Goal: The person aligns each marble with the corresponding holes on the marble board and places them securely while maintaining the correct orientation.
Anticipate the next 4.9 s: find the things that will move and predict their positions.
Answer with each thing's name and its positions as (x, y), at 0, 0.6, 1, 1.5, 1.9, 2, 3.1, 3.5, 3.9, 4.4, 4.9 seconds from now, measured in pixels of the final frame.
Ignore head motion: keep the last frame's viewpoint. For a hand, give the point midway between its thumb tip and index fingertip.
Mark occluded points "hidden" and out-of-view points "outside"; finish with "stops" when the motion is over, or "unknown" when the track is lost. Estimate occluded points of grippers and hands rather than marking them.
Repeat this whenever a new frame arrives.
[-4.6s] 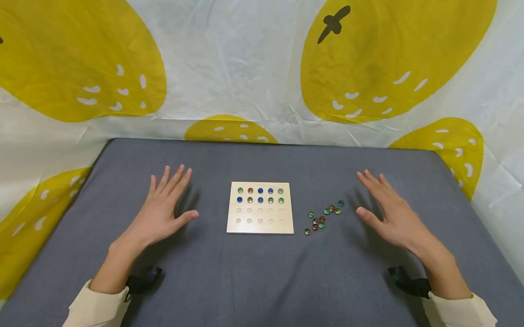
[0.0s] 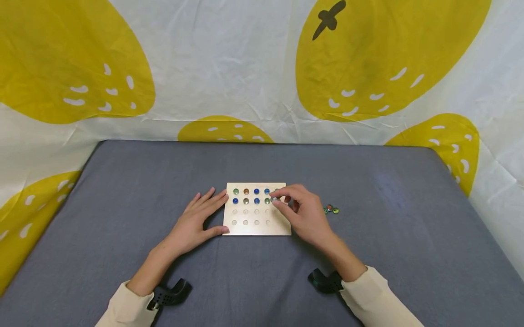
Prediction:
light blue glass marble: (273, 199) (255, 205) (246, 205) (236, 208) stops
right hand: (277, 200) (258, 205) (248, 205) (238, 208) (239, 209) (239, 209) (239, 213) (240, 213) (238, 212) (240, 209) (261, 203)

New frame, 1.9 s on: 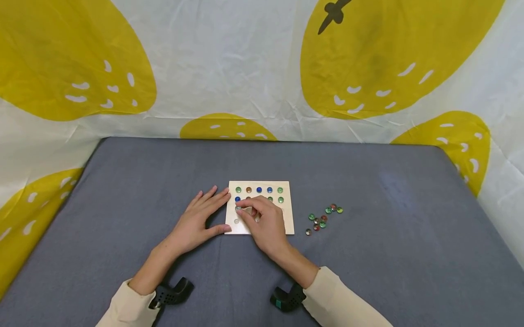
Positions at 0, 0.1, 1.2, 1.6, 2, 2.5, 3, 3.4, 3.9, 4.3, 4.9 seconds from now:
right hand: (241, 208) (241, 208) (241, 212) (241, 212) (240, 211) (241, 208) (263, 202) (291, 205) (311, 222) (314, 230) (313, 235)

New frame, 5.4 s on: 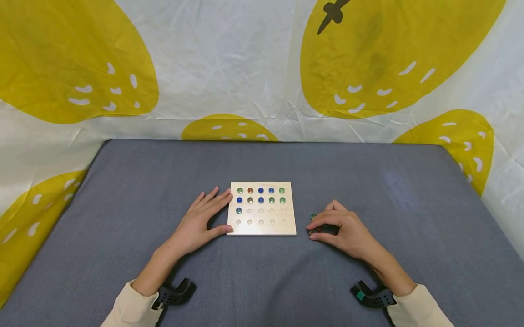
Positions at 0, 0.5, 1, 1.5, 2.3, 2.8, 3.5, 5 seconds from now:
amber glass marble: (309, 233) (309, 232) (310, 231) (309, 231) (307, 210) (286, 209) (267, 208) (250, 212)
right hand: (314, 235) (315, 235) (315, 233) (315, 233) (311, 212) (290, 212) (269, 210) (253, 213)

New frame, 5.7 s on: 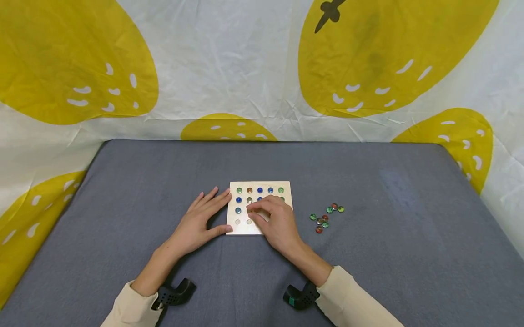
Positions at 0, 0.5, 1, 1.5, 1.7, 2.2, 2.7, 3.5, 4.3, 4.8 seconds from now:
right hand: (253, 212) (254, 213) (254, 209) (282, 209) (294, 210) (312, 207) (321, 213) (319, 218) stops

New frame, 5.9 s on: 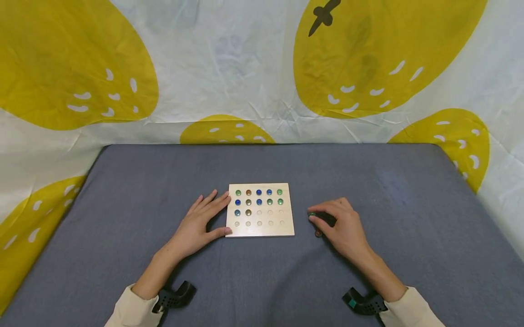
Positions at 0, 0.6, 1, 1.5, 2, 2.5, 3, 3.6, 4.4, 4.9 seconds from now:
green glass marble: (311, 213) (311, 209) (306, 208) (296, 207) (282, 207) (271, 211) (263, 212) (261, 214) stops
right hand: (315, 216) (315, 210) (310, 210) (300, 209) (286, 209) (274, 211) (266, 213) (263, 215) stops

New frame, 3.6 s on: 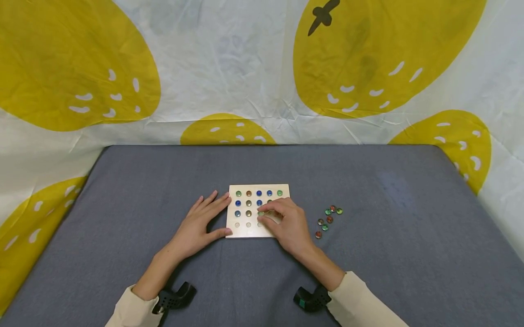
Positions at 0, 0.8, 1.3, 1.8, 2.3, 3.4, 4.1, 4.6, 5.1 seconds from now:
right hand: (263, 215) (262, 216) (262, 215) (263, 214) (264, 215) (293, 225) (327, 237) stops

